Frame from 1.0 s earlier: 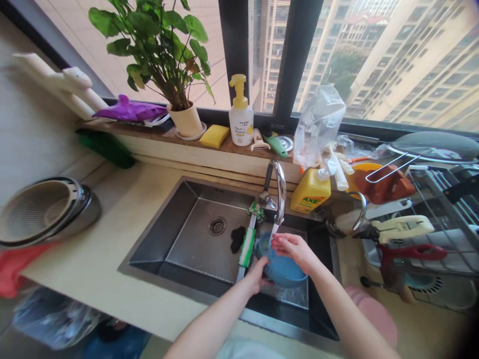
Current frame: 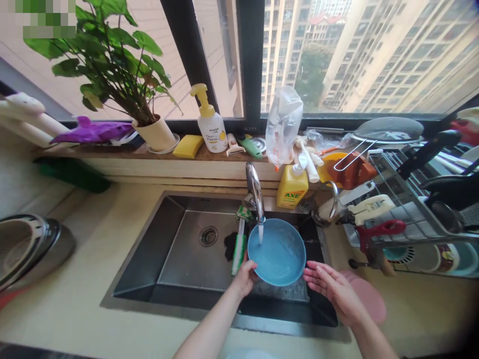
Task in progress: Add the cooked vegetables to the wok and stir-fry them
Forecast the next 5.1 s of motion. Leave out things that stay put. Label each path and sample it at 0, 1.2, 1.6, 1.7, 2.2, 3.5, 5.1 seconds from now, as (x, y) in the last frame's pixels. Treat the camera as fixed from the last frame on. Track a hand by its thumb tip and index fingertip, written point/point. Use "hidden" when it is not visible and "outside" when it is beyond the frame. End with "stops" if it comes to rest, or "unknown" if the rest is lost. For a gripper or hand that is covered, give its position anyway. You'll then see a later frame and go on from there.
blue bowl: (276, 252) (271, 277) (272, 266) (274, 269) (273, 254) (272, 246) (271, 245)
green and white striped dishcloth: (239, 242) (239, 244) (244, 230) (252, 239) (277, 225) (271, 235) (269, 269)
left hand: (257, 265)/(255, 246) (262, 272)/(250, 259) (261, 263)/(251, 253) (261, 262)/(253, 250) (268, 252)/(256, 230) (264, 240)/(257, 222) (263, 258)/(250, 240)
right hand: (317, 266)/(307, 264) (243, 216)/(245, 215) (266, 229)/(268, 222) (277, 250)/(275, 242) (276, 241)/(271, 240) (268, 235)/(265, 234) (271, 262)/(270, 262)

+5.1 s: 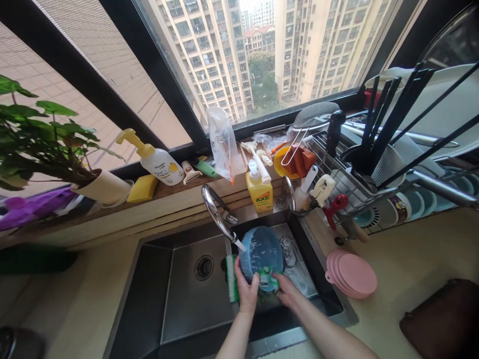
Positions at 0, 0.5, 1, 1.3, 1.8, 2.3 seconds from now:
blue bowl: (261, 255) (265, 255) (262, 256) (265, 265) (271, 256) (263, 266)
green and white striped dishcloth: (268, 280) (282, 249) (283, 258) (255, 242) (256, 252) (286, 234)
left hand: (256, 272)/(240, 258) (247, 256)/(245, 251) (250, 255)/(242, 249) (248, 259)/(243, 252) (254, 250)/(249, 247) (255, 265)/(250, 245)
right hand: (269, 271)/(268, 272) (279, 244)/(278, 242) (278, 259)/(277, 258) (258, 262)/(247, 250) (257, 256)/(249, 253) (282, 239)/(280, 233)

